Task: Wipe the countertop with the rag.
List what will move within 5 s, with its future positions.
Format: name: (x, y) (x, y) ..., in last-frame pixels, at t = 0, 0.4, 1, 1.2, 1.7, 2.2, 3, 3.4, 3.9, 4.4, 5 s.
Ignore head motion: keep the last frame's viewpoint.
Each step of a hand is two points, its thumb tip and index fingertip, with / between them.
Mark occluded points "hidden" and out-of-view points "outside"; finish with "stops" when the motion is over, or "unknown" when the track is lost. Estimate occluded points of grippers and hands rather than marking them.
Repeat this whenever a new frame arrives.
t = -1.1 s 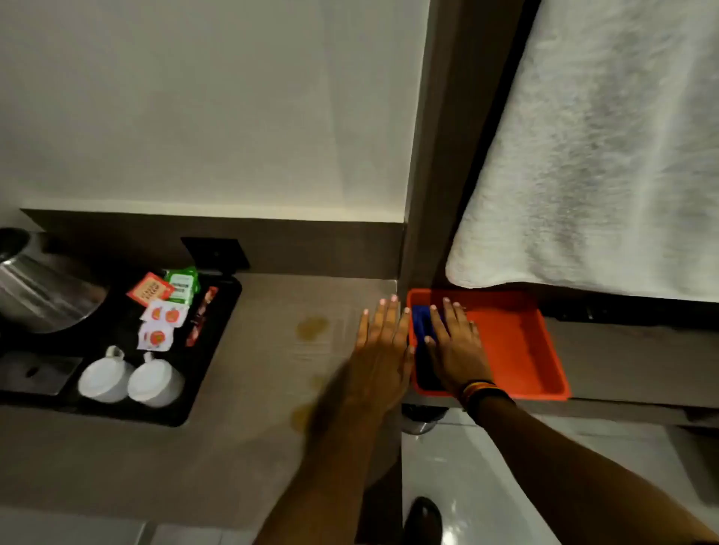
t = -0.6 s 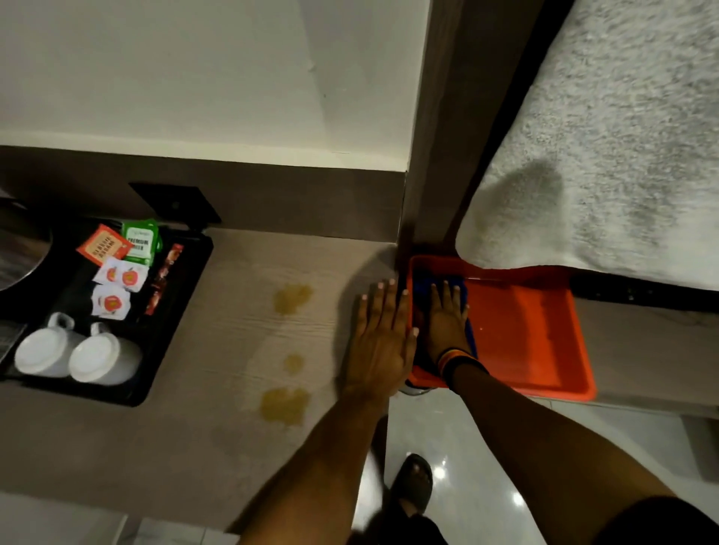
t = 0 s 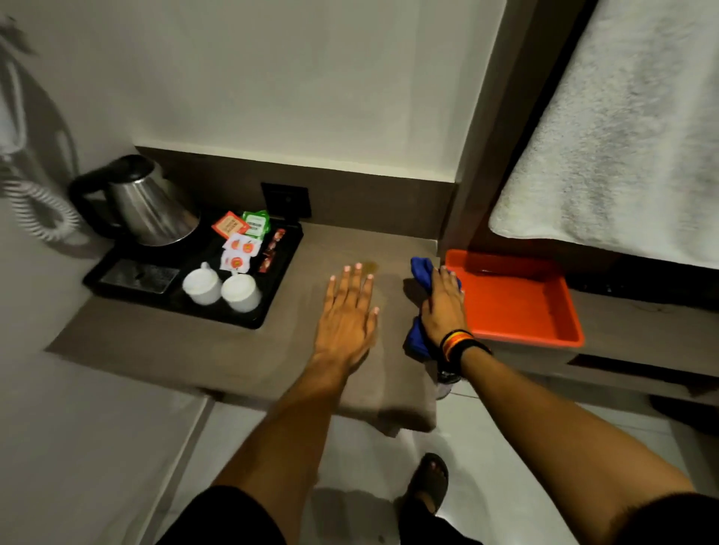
blue rag: (426, 309) (383, 358) (380, 334) (370, 314) (364, 325) (362, 301) (367, 293) (380, 311) (349, 315) (354, 315) (328, 299)
left hand: (376, 306)/(366, 271) (316, 343)/(307, 315) (300, 331)/(289, 306) (301, 330)/(291, 305) (299, 330)/(291, 307) (303, 319)/(296, 298) (302, 316)/(295, 296) (302, 317)/(295, 297) (302, 318)/(295, 298) (294, 328)/(287, 303) (290, 329)/(283, 305)
right hand: (433, 303)/(438, 268) (363, 342)/(383, 317) (366, 339)/(359, 315) (353, 316)/(349, 293) (346, 331)/(342, 309) (345, 306)/(342, 286) (351, 295)/(351, 276) (365, 316)/(358, 293) (332, 329)/(323, 306) (341, 323)/(335, 300) (314, 308)/(305, 287)

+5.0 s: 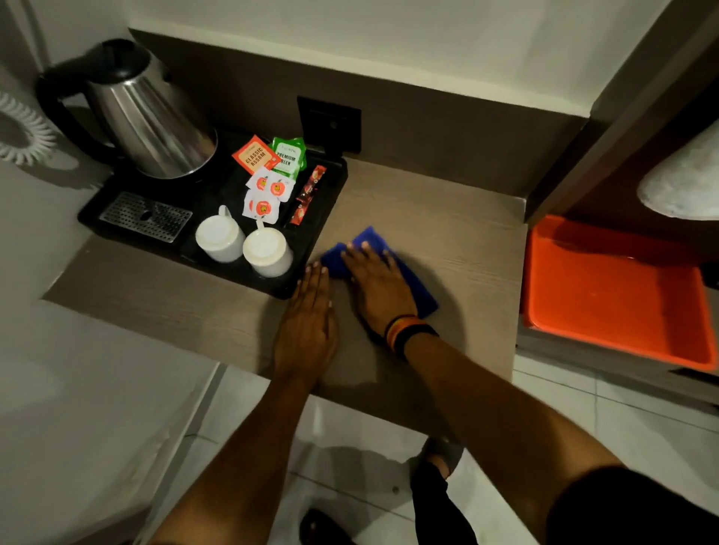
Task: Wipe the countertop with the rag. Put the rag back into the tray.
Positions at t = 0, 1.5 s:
blue rag: (380, 273) (580, 273)
left hand: (328, 305)/(320, 272) (549, 264)/(541, 230)
right hand: (358, 278)/(348, 249) (578, 281)/(581, 260)

